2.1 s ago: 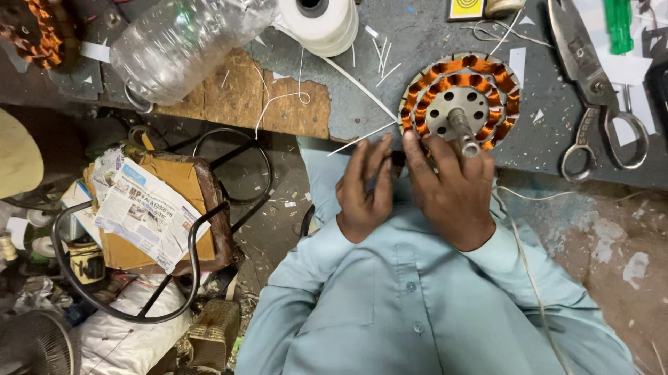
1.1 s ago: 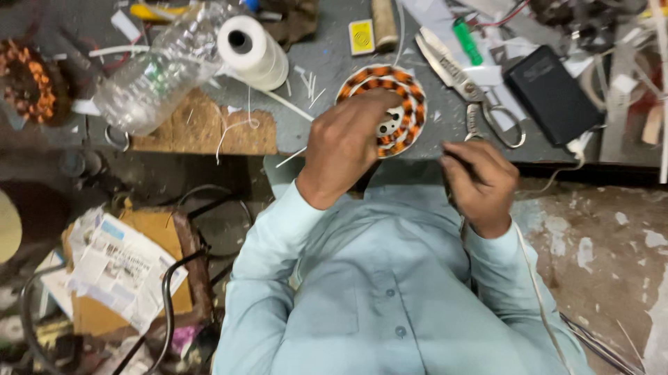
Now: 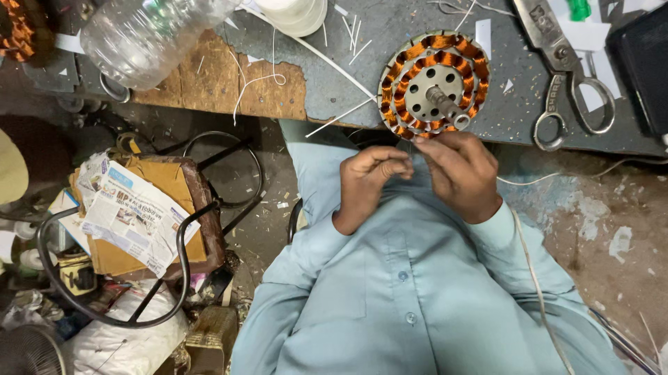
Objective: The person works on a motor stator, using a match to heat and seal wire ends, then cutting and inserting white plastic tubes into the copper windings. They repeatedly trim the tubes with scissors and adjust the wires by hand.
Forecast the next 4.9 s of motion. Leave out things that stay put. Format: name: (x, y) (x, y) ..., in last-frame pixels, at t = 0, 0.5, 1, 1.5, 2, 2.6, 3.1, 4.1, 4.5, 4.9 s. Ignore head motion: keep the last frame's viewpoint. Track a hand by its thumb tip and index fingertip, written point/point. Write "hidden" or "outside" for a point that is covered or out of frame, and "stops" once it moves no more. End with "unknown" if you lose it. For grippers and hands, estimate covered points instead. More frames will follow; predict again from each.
short white plastic tube: hidden hidden hidden hidden hidden (374, 121) (377, 124) (422, 144) (435, 126) (436, 129)
left hand: (400, 162)/(403, 154) (332, 251)/(345, 255) (340, 83)/(341, 72) (367, 63)/(361, 52) (391, 151)/(390, 139) (368, 126)/(375, 107) (371, 130)/(380, 108) (392, 166)/(396, 157) (454, 210)/(462, 201) (459, 210)/(466, 200)
right hand: (422, 151)/(419, 142) (411, 193)/(399, 185) (446, 139)/(444, 122) (436, 153)/(437, 146) (420, 156)/(426, 147) (415, 151)/(421, 146) (416, 153)/(423, 148) (436, 152)/(439, 141) (440, 129)/(448, 120) (430, 130)/(438, 123)

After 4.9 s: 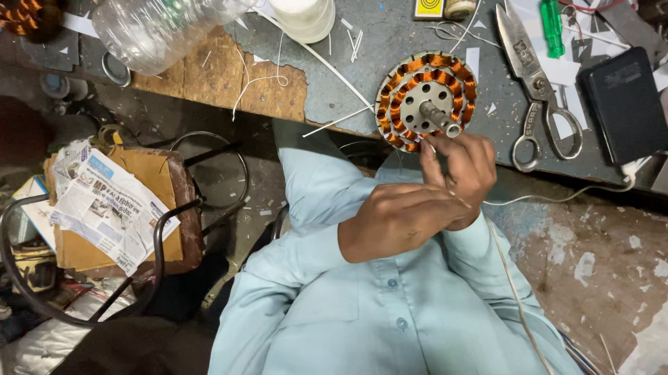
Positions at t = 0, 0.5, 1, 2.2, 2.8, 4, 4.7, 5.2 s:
short white plastic tube: hidden hidden hidden (361, 175) (353, 153) (384, 167) (350, 161) (354, 160)
left hand: (448, 218)/(456, 208) (360, 161)/(382, 142) (370, 139)/(382, 132) (351, 166)/(353, 159) (345, 157)/(352, 141) (374, 174)/(377, 166) (348, 165)/(351, 153) (348, 164)/(352, 147)
right hand: (423, 145)/(432, 139) (431, 158)/(437, 153) (407, 154)/(413, 151) (391, 176)/(394, 167) (392, 174)/(396, 168) (395, 177)/(399, 171) (393, 183)/(396, 177) (390, 184)/(394, 179)

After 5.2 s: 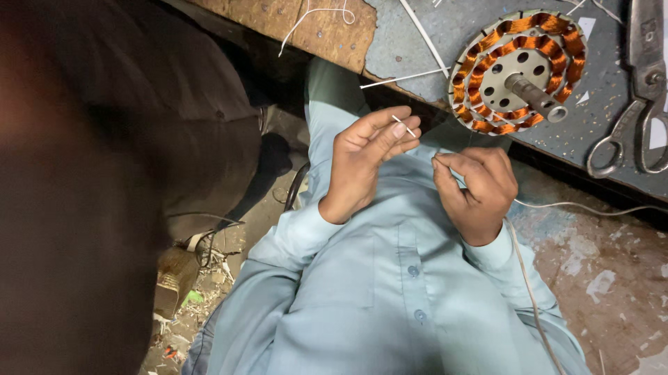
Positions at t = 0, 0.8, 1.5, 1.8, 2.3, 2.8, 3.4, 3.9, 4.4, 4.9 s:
short white plastic tube: (404, 126) (414, 145) (477, 138) (466, 143) (476, 140) (469, 125) stops
left hand: (398, 128)/(406, 111) (411, 147)/(417, 137) (457, 181)/(459, 173) (457, 190)/(460, 186) (456, 200)/(471, 192) (435, 142)/(432, 122) (457, 168)/(469, 155) (452, 151)/(457, 138) (450, 160)/(456, 139) (456, 163)/(457, 145)
right hand: (436, 162)/(445, 157) (432, 160)/(442, 154) (470, 145)/(479, 135) (462, 145)/(470, 136) (469, 138)/(483, 134) (475, 183)/(470, 174) (459, 193)/(454, 178) (484, 152)/(488, 142) (468, 155)/(471, 144) (487, 151)/(478, 142)

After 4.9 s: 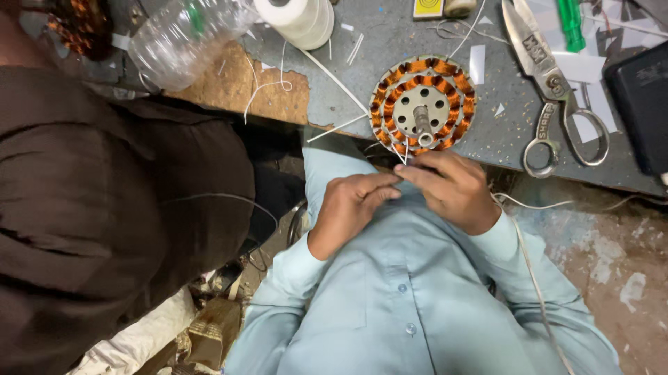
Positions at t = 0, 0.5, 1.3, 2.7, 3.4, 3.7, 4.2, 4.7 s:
short white plastic tube: hidden hidden hidden hidden hidden hidden (349, 112) (375, 120)
left hand: (395, 192)/(393, 178) (395, 183)/(392, 176) (387, 183)/(388, 177) (357, 50)/(356, 56) (359, 84)/(356, 64) (376, 126)/(382, 109) (345, 121)/(347, 107) (360, 123)/(375, 104)
right hand: (421, 177)/(406, 172) (404, 176)/(406, 170) (406, 174)/(403, 170) (393, 161)/(390, 156) (399, 150)/(403, 138) (403, 148)/(407, 137) (404, 155)/(407, 144) (403, 159)/(407, 151)

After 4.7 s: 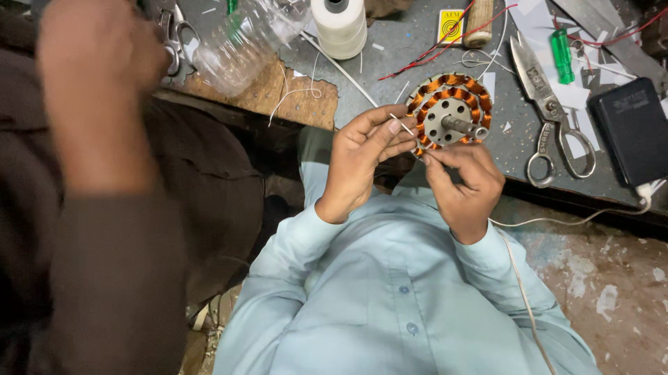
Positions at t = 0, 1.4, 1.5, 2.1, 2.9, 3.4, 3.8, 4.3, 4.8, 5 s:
short white plastic tube: (402, 124) hidden hidden (401, 139) hidden hidden hidden hidden hidden hidden
short white plastic tube: (402, 92) (402, 92) (402, 92) hidden hidden (359, 169) hidden hidden hidden hidden
left hand: (392, 123)/(403, 110) (412, 131)/(429, 109) (387, 146)/(406, 126) (399, 94)/(392, 91) (399, 193)/(403, 183) (354, 163)/(355, 153) (404, 144)/(404, 134) (397, 187)/(403, 163) (412, 166)/(414, 154) (408, 165)/(410, 154)
right hand: (429, 158)/(434, 150) (459, 164)/(471, 149) (472, 175)/(479, 167) (412, 180)/(417, 169) (396, 227)/(394, 218) (410, 180)/(412, 172) (456, 154)/(456, 150) (397, 218)/(399, 215) (481, 168)/(484, 165) (450, 197)/(455, 196)

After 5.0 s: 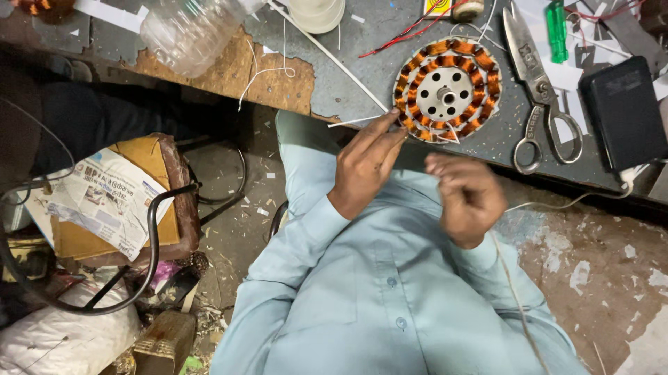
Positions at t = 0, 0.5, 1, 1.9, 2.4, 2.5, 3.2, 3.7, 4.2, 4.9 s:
short white plastic tube: hidden hidden hidden (352, 147) (374, 165) (378, 167) (409, 141) (412, 144) hidden hidden
left hand: (399, 140)/(401, 128) (396, 146)/(399, 133) (401, 175)/(401, 164) (349, 148)/(360, 135) (371, 164)/(378, 153) (378, 172)/(383, 163) (412, 211)/(416, 200) (365, 205)/(367, 179) (411, 138)/(409, 127) (406, 129)/(406, 117)
right hand: (445, 177)/(450, 176) (391, 200)/(396, 202) (412, 184)/(407, 174) (400, 173)/(404, 168) (396, 172)/(401, 165) (400, 169)/(404, 162) (414, 146)/(421, 144) (505, 155)/(501, 144) (460, 101)/(458, 97) (464, 115)/(465, 109)

